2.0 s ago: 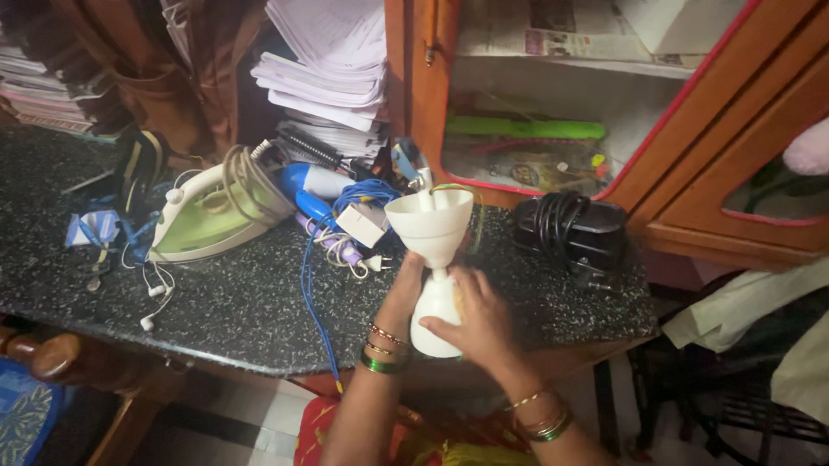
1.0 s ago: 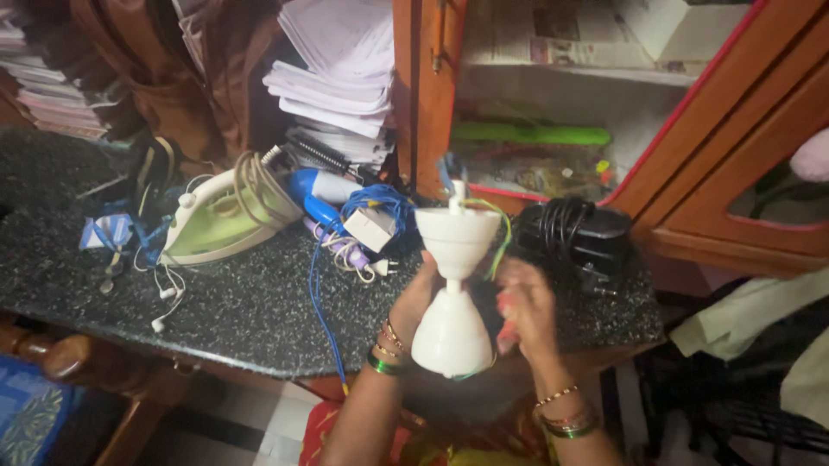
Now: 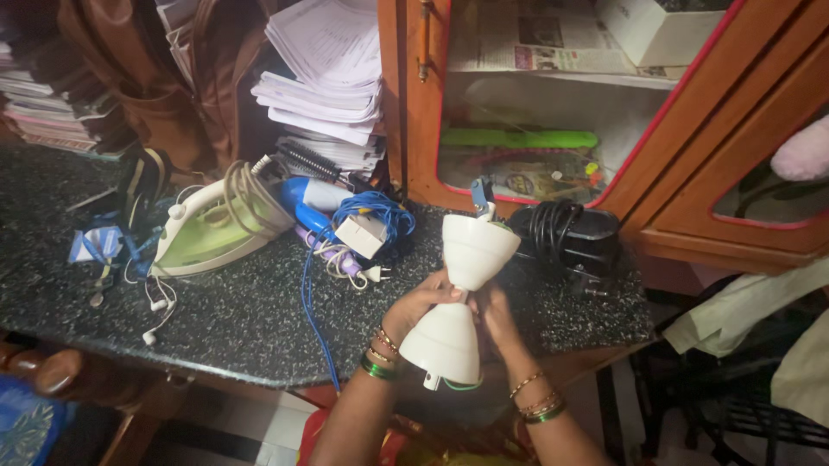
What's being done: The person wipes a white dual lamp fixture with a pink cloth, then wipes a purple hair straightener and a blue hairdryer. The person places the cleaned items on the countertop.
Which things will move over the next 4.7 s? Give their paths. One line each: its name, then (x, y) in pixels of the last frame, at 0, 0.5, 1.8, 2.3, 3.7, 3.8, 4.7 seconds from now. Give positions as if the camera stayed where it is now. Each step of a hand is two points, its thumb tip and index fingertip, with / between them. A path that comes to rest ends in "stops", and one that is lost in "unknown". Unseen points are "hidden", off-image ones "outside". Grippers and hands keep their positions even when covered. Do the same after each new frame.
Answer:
white dual-cone lamp fixture: (460, 295) (474, 295) (460, 293) (459, 292) (452, 280) (446, 275) (456, 278)
pink cloth: hidden hidden (519, 262) (523, 277) (508, 348) (513, 358) (507, 345)
left hand: (457, 292)/(473, 276) (477, 285)/(478, 266) (465, 289)/(471, 265) (466, 289)/(469, 258) (459, 275)/(450, 242) (451, 269)/(441, 241) (458, 277)/(458, 246)
right hand: (476, 291)/(470, 285) (507, 281)/(493, 261) (525, 204)/(517, 195) (508, 217)/(513, 211) (490, 309)/(488, 306) (487, 318)/(486, 315) (497, 302)/(497, 301)

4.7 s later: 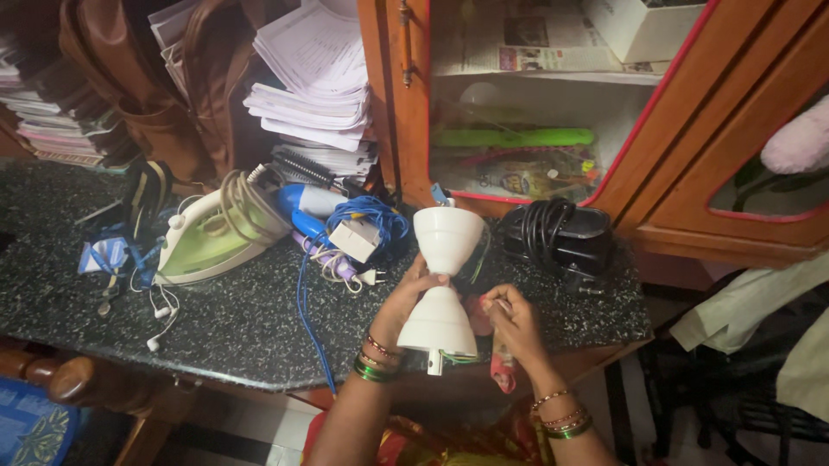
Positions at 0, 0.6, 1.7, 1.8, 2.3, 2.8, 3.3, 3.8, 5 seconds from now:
white dual-cone lamp fixture: (443, 281) (440, 277) (441, 278) (441, 276) (456, 297) (462, 289) (453, 281) (459, 284) (460, 281)
pink cloth: (496, 347) (497, 347) (497, 351) (498, 351) (452, 224) (477, 230) (475, 232) (472, 237) (473, 254)
right hand: (485, 303)/(485, 303) (486, 303)/(485, 302) (487, 306)/(485, 305) (487, 302)/(486, 302) (453, 258)/(450, 232) (479, 260)/(478, 237) (479, 256)/(483, 228) (485, 254)/(482, 226) (487, 258)/(484, 253)

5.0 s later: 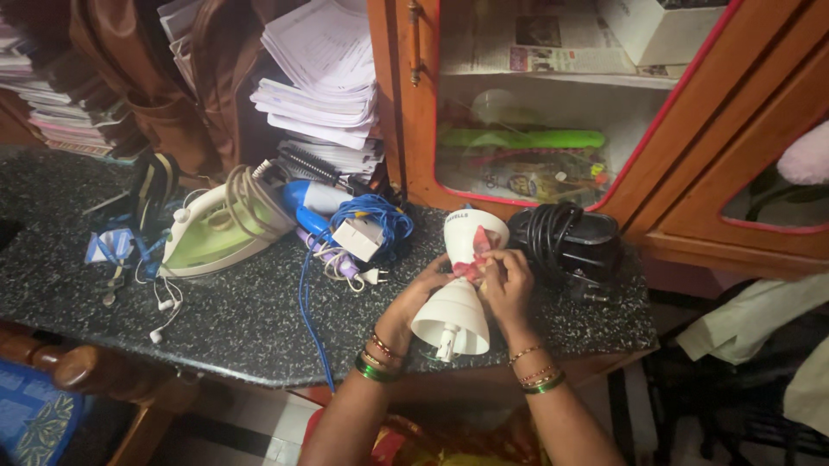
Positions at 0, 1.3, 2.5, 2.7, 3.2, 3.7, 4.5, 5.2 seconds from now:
pink cloth: (478, 256) (473, 257) (474, 256) (474, 256) (474, 255) (474, 256) (442, 211) (482, 231)
right hand: (492, 261)/(489, 255) (486, 261)/(481, 259) (487, 262)/(482, 259) (487, 262)/(482, 259) (487, 262)/(482, 259) (486, 263)/(482, 259) (442, 230)/(442, 217) (481, 230)/(490, 214)

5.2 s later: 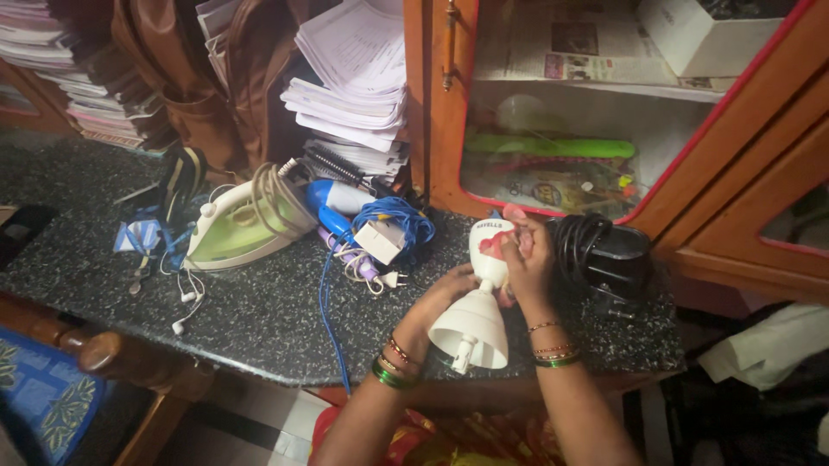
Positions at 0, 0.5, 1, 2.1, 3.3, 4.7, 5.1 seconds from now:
white dual-cone lamp fixture: (483, 291) (476, 298) (469, 288) (474, 279) (468, 280) (476, 294) (472, 289)
pink cloth: (508, 239) (507, 250) (464, 248) (449, 208) (464, 288) hidden hidden
left hand: (477, 278)/(491, 271) (458, 258)/(496, 271) (447, 255)/(468, 250) (470, 271)/(457, 247) (456, 264)/(471, 257) (473, 292)/(484, 260) (474, 282)/(470, 247)
right hand: (506, 238)/(517, 223) (510, 249)/(519, 234) (475, 262)/(467, 236) (456, 233)/(451, 218) (476, 300)/(464, 286) (519, 267)/(494, 260) (482, 287)/(471, 272)

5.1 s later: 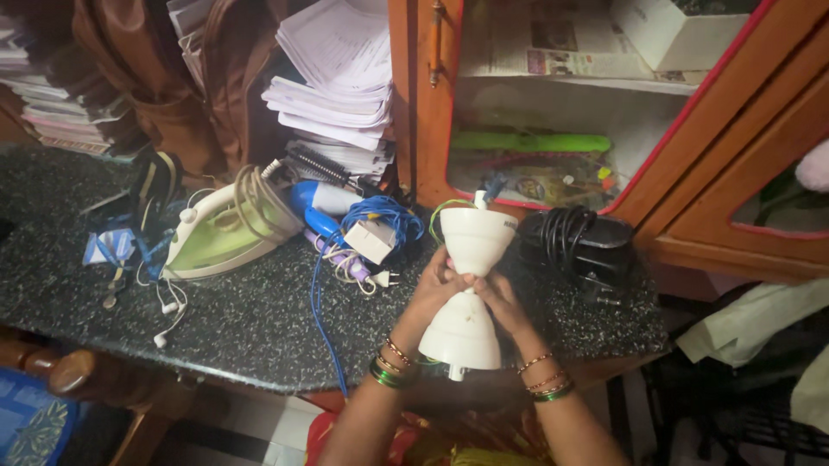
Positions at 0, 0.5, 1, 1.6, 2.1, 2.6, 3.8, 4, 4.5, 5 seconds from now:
white dual-cone lamp fixture: (469, 286) (476, 287) (527, 239) (436, 253) (428, 268) (422, 261) (414, 275) (422, 280) (406, 274) (389, 274)
pink cloth: hidden hidden hidden (513, 256) (509, 257) (479, 262) hidden hidden hidden (492, 289)
left hand: (472, 279)/(465, 245) (470, 272)/(461, 241) (465, 265)/(467, 243) (469, 283)/(459, 251) (467, 277)/(460, 243) (426, 260)/(433, 236) (428, 259)/(433, 267) (437, 267)/(439, 275) (414, 258)/(428, 270) (392, 252)/(408, 259)
right hand: (479, 284)/(467, 270) (483, 290)/(466, 276) (518, 239)/(515, 223) (450, 273)/(460, 246) (440, 292)/(454, 262) (473, 274)/(480, 268) (456, 306)/(460, 272) (454, 310)/(453, 282) (454, 306)/(457, 276) (492, 301)/(492, 294)

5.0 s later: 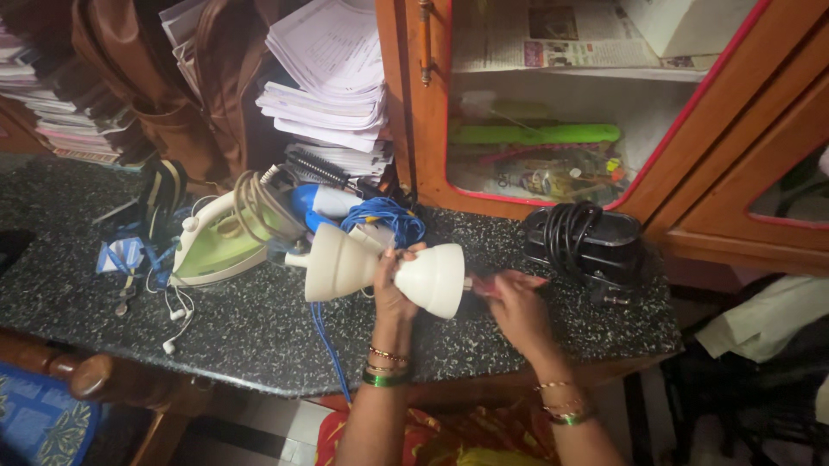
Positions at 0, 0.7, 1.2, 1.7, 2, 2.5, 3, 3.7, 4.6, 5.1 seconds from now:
white dual-cone lamp fixture: (386, 272) (447, 295) (451, 286) (457, 286) (457, 286) (459, 285) (458, 289) (448, 284) (465, 303) (469, 299)
pink cloth: (492, 285) (548, 307) (522, 344) (564, 351) (590, 343) (532, 350) (531, 400) (702, 418) (547, 379) (536, 392)
left hand: (388, 250)/(406, 257) (470, 271)/(456, 269) (470, 265)/(455, 271) (477, 267)/(462, 271) (474, 265)/(460, 269) (474, 264)/(462, 266) (475, 265)/(462, 269) (468, 262)/(455, 267) (492, 291)/(473, 289) (490, 286)/(475, 270)
right hand: (493, 297)/(493, 290) (583, 291)/(556, 278) (531, 372)/(523, 335) (573, 353)/(570, 343) (592, 352)/(582, 327) (550, 374)/(543, 336) (530, 390)/(522, 376) (794, 374)/(799, 354) (530, 357)/(511, 314) (519, 337)/(505, 307)

